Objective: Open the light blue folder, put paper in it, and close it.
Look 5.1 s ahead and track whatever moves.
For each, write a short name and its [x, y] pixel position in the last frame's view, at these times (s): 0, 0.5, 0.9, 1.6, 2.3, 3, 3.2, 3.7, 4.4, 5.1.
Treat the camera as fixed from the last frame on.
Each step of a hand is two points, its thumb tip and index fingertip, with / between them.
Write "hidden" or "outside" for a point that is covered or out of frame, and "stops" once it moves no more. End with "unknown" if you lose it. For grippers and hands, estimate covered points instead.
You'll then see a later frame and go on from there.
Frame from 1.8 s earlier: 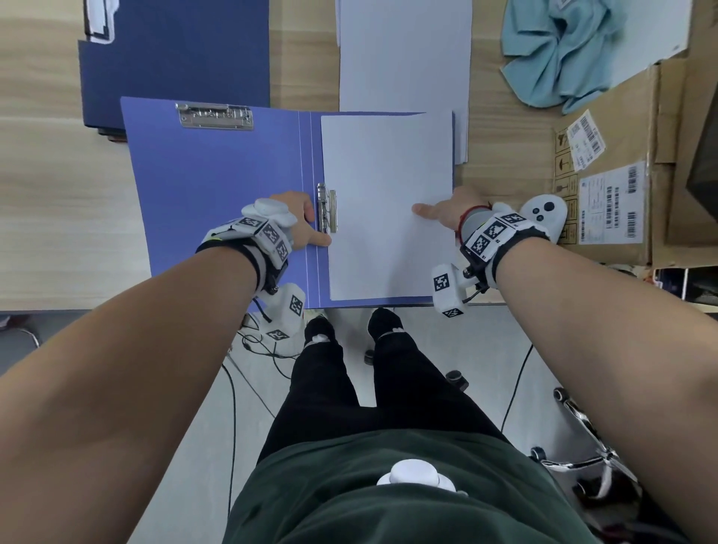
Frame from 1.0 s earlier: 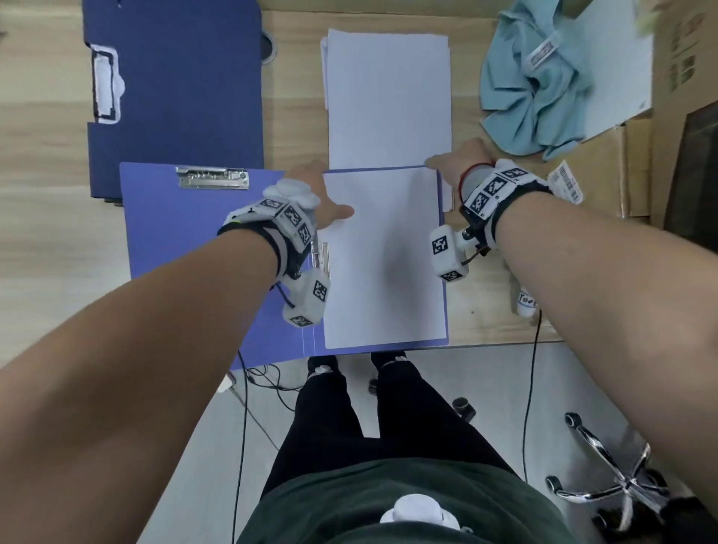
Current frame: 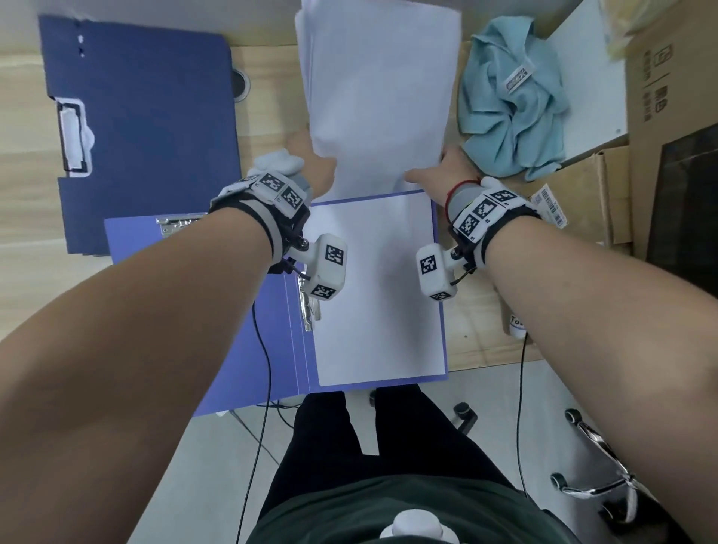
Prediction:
light blue folder: [286, 301] [286, 301] [286, 301] [286, 301] [268, 306] [258, 334] [250, 348] [349, 323] [352, 317] [355, 315]
stack of white paper: [378, 101] [353, 71] [369, 190] [363, 203] [358, 287] [346, 307] [332, 325] [332, 338] [332, 334] [329, 331]
left hand: [327, 157]/[316, 148] [284, 144]/[284, 128] [302, 209]/[291, 185] [314, 193]/[284, 198] [180, 296]/[126, 278] [219, 321]/[205, 315] [236, 340]/[200, 337] [222, 277]/[219, 276] [228, 265]/[217, 279] [227, 262]/[222, 278]
right hand: [405, 172]/[426, 161] [404, 157]/[414, 131] [414, 214]/[421, 181] [411, 212]/[426, 190] [386, 258]/[389, 255] [367, 275]/[372, 276] [350, 291]/[359, 291] [349, 299]/[368, 302] [344, 296]/[366, 290] [343, 291]/[365, 275]

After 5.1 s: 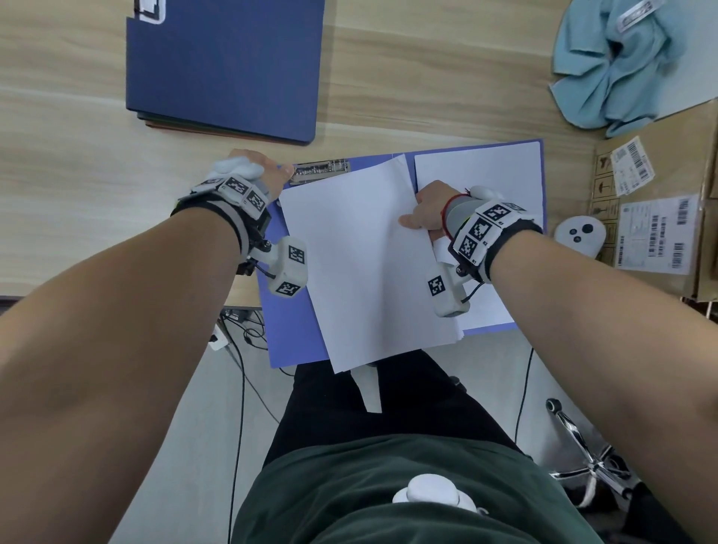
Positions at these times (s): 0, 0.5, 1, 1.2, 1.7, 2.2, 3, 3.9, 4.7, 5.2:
stack of white paper: [368, 264] [368, 264] [367, 264] [367, 264] [375, 272] [347, 272] [339, 263] stops
left hand: [288, 160]/[278, 179] [290, 163]/[277, 179] [295, 142]/[294, 169] [278, 130]/[300, 162] [339, 158]/[361, 154] [274, 178]/[252, 178] [275, 212]/[259, 234] [274, 216]/[256, 207] [307, 223]/[302, 174] [311, 230]/[272, 172]

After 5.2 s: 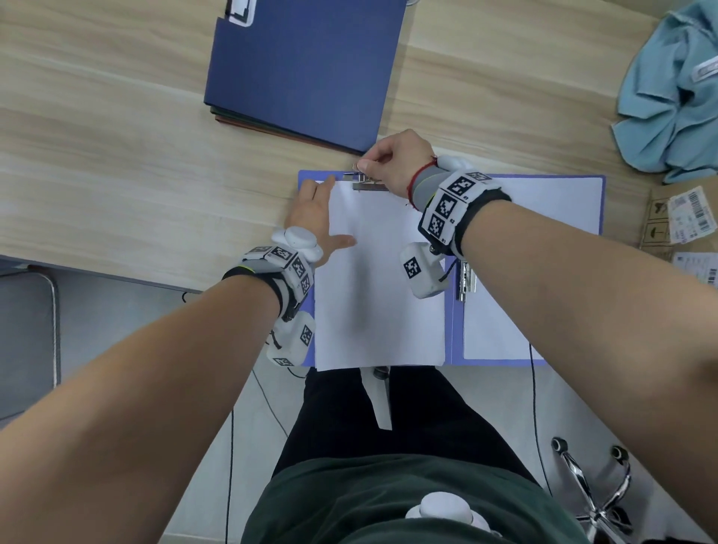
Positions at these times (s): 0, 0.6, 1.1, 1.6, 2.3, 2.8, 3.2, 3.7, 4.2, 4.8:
light blue folder: [452, 269] [452, 269] [452, 269] [454, 271] [454, 279] [461, 233] [451, 237] [437, 112] [322, 14] [323, 41]
stack of white paper: [379, 274] [381, 273] [378, 278] [384, 285] [441, 260] hidden hidden hidden hidden hidden
left hand: [356, 238]/[326, 178] [355, 238]/[329, 179] [330, 234]/[289, 237] [339, 249]/[311, 251] [445, 104]/[424, 181] [429, 227]/[386, 237] [452, 254]/[396, 246] [409, 110]/[377, 93] outside outside/[251, 37]
right hand: [361, 162]/[361, 167] [345, 169]/[371, 160] [388, 229]/[402, 208] [400, 263]/[412, 243] [395, 219]/[414, 205] [540, 250]/[530, 244] [513, 255]/[517, 254] [503, 149]/[497, 152] [376, 37]/[388, 48] [353, 6]/[380, 42]

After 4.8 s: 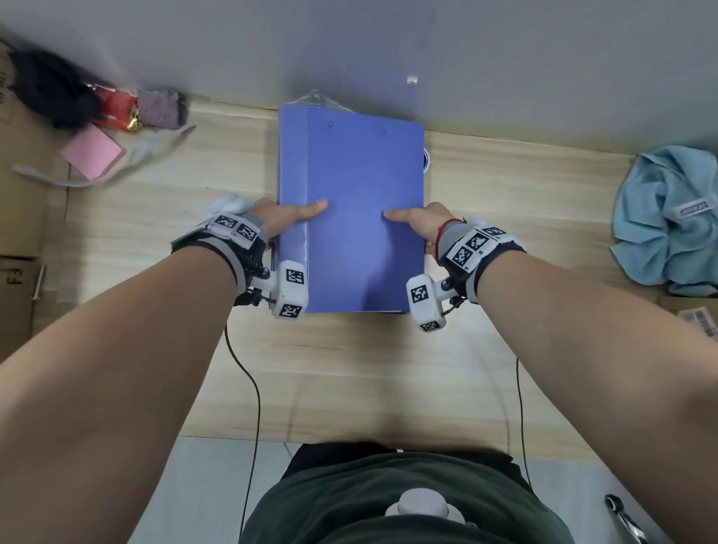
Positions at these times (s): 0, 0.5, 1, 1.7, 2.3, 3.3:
light blue folder: [350, 211] [355, 214] [374, 200] [374, 194] [320, 203] [321, 194]
left hand: [327, 206]/[291, 218] [329, 221]/[308, 226] [335, 226]/[305, 180] [323, 222]/[299, 194] [278, 199]/[256, 206] [283, 186]/[229, 174]
right hand: [380, 209]/[400, 213] [397, 230]/[402, 198] [418, 225]/[433, 179] [413, 221]/[429, 191] [346, 224]/[368, 221] [354, 211]/[397, 205]

